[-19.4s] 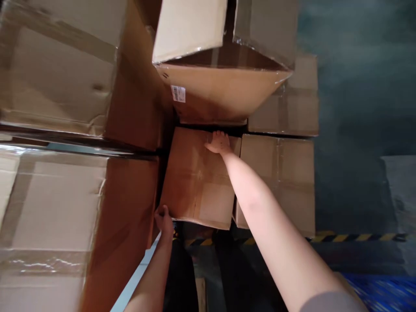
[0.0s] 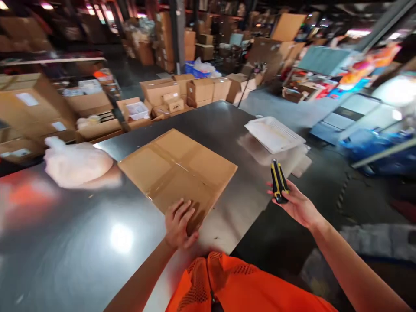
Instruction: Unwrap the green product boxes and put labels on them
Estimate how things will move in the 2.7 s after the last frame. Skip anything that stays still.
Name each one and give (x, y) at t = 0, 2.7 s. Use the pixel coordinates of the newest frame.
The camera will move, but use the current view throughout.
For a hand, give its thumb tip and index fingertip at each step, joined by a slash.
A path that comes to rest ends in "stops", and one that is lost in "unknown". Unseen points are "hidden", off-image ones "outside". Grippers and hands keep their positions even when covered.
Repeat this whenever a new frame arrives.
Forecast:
taped brown cardboard box: (179, 173) (190, 175)
yellow and black utility knife: (279, 181) (238, 216)
left hand: (201, 228)/(197, 209) (163, 286)/(158, 278)
right hand: (279, 186)/(277, 175) (240, 217)/(241, 219)

